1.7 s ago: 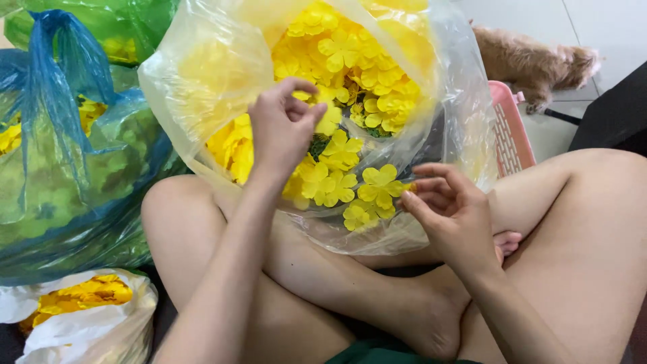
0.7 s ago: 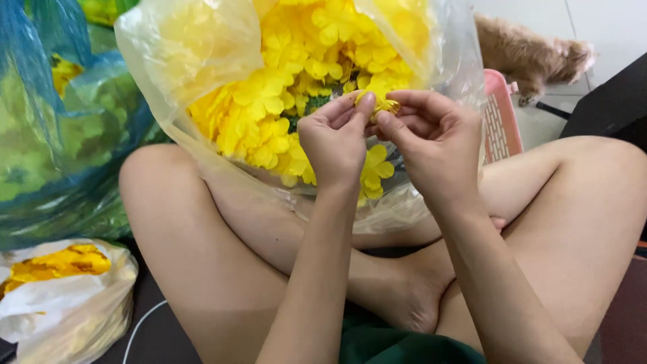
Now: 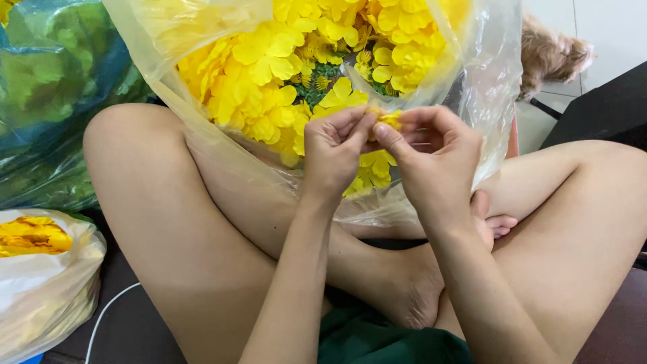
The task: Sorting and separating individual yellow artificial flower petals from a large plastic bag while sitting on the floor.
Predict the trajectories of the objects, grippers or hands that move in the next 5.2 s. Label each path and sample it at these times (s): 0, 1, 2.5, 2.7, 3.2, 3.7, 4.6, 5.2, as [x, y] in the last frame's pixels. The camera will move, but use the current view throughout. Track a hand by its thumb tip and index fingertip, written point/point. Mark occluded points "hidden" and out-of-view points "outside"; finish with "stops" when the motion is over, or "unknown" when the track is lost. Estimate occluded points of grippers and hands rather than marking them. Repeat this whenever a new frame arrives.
yellow layered artificial flower: [389, 120] [397, 111] [467, 48] [451, 94] [404, 135] [404, 126] [404, 108] [411, 127]
yellow fabric petal layer: hidden hidden [386, 97] [365, 99] [384, 97] [405, 97] hidden hidden
left hand: [377, 113]/[381, 105] [370, 75]/[367, 76] [373, 109]/[393, 107] [356, 110]/[377, 94] [386, 95]/[381, 93] [393, 110]/[407, 96] [389, 126]/[386, 89] [328, 92]/[327, 94]
right hand: [374, 126]/[397, 117] [381, 132]/[412, 108] [453, 49]/[463, 43] [430, 97]/[451, 77] [390, 152]/[412, 119] [389, 142]/[410, 118] [402, 112]/[427, 79] [396, 141]/[409, 121]

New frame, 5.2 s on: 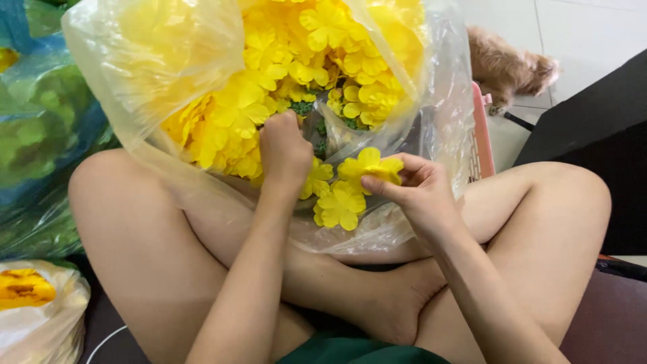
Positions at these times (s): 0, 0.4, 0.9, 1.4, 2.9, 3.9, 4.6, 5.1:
yellow layered artificial flower: [370, 170] [376, 167] [359, 159] [363, 138] [356, 144] [364, 141] [360, 144] [380, 168]
left hand: [297, 134]/[297, 136] [323, 127]/[314, 97] [356, 117]/[352, 106] [362, 123]/[364, 101] [349, 142]/[343, 147] [356, 142]/[348, 149] [354, 145]/[350, 143] [348, 168]/[354, 182]
right hand: [357, 184]/[368, 164] [363, 180]/[372, 160] [361, 173]/[371, 161] [375, 136]/[370, 135] [359, 145]/[360, 138] [375, 147]/[373, 143] [366, 150]/[367, 145] [397, 171]/[380, 165]

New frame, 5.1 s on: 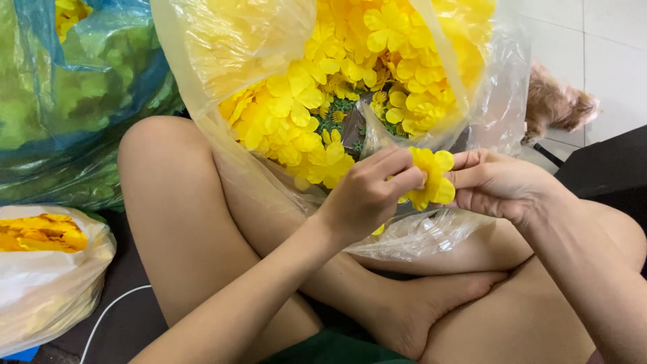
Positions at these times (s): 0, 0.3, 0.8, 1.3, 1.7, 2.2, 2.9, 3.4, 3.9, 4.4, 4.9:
yellow layered artificial flower: [430, 177] [419, 179] [403, 153] [414, 175] [420, 189] [427, 177] [401, 136] [410, 164] [420, 166] [526, 187] hidden
left hand: [406, 170]/[410, 186] [401, 179]/[408, 191] [404, 158]/[395, 153] [407, 173]/[403, 181] [406, 183]/[407, 199] [412, 176]/[422, 188] [399, 138]/[391, 128] [396, 183]/[374, 164] [394, 193]/[386, 186] [361, 192]/[361, 197] [331, 173]/[331, 171]
right hand: [440, 183]/[423, 174] [419, 190]/[412, 174] [406, 158]/[413, 150] [411, 172]/[400, 176] [421, 190]/[411, 185] [423, 185]/[423, 181] [415, 130]/[410, 125] [407, 157]/[408, 148] [422, 166]/[423, 145] [553, 164]/outside [335, 117]/[350, 112]

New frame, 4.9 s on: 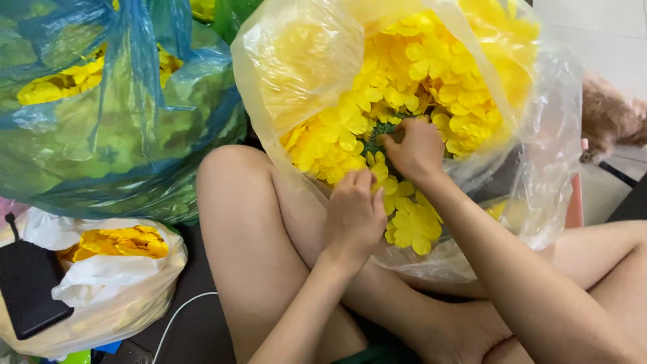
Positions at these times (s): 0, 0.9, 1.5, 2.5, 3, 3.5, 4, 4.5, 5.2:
yellow layered artificial flower: hidden hidden [447, 170] [461, 195] [473, 186] [440, 193] [440, 178] [449, 180] [463, 205]
yellow fabric petal layer: hidden hidden [344, 114] [361, 118] [348, 184] [348, 184] [348, 184] [348, 184] hidden
left hand: [381, 190]/[381, 188] [368, 128]/[361, 111] [354, 115]/[359, 94] [398, 120]/[386, 104] [432, 121]/[435, 149] [438, 162]/[435, 151] [438, 166]/[442, 159] [443, 170]/[455, 166] [392, 174]/[400, 162]
right hand: [382, 139]/[396, 134] [405, 137]/[402, 129] [448, 170]/[451, 160] [464, 192]/[465, 184] [476, 184]/[477, 172] [435, 194]/[443, 182] [441, 183]/[450, 172] [445, 183]/[458, 174] [462, 203]/[462, 194]

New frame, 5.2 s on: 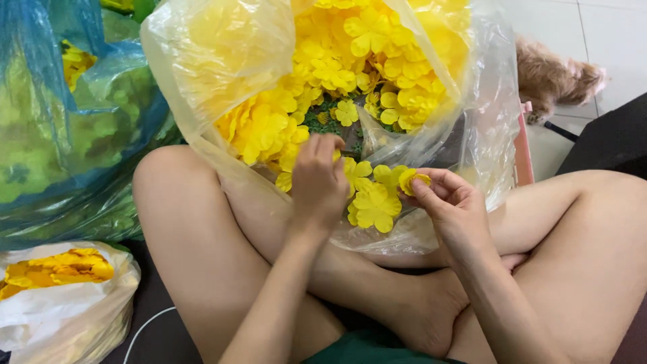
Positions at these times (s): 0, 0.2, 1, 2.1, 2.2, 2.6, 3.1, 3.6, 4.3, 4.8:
yellow layered artificial flower: [413, 182] [419, 178] [404, 162] [390, 155] [391, 156] [375, 183] [413, 195] [401, 200] [384, 200] [426, 186]
yellow fabric petal layer: hidden hidden hidden hidden hidden hidden hidden [350, 177] [362, 181] [394, 168]
left hand: [340, 160]/[345, 147] [311, 151]/[318, 136] [365, 150]/[365, 135] [371, 151]/[381, 148] [372, 157]/[381, 154] [360, 190]/[358, 183] [339, 186]/[363, 173] [347, 160]/[342, 148] [355, 167]/[358, 152] [356, 153]/[359, 145]
right hand: [412, 180]/[412, 171] [417, 175]/[417, 166] [399, 164]/[402, 154] [384, 163]/[395, 153] [383, 164]/[396, 155] [368, 193]/[402, 158] [405, 201]/[414, 182] [397, 207]/[404, 188] [389, 214]/[375, 222] [421, 192]/[424, 181]

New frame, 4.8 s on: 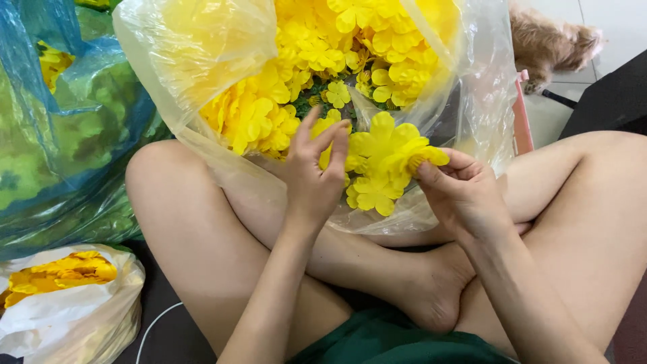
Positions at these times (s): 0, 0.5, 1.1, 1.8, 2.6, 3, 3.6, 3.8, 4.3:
yellow layered artificial flower: [421, 159] [393, 179] [389, 174] [389, 163] [379, 158] [373, 150] [378, 112] [359, 130] [354, 148]
yellow fabric petal layer: [387, 144] [375, 153] [386, 159] hidden hidden hidden hidden hidden hidden
left hand: [345, 129]/[349, 123] [373, 150]/[366, 145] [375, 161]/[375, 160] [367, 162]/[372, 156] [299, 106]/[301, 99] [293, 111]/[298, 105] [342, 119]/[346, 118] [350, 136]/[346, 125] [351, 136]/[350, 126]
right hand: [415, 166]/[418, 154] [393, 186]/[398, 168] [388, 184]/[395, 170] [392, 179]/[412, 147] [372, 170]/[376, 150] [362, 159]/[363, 143] [377, 116]/[375, 102] [351, 140]/[354, 125] [340, 155]/[344, 145]

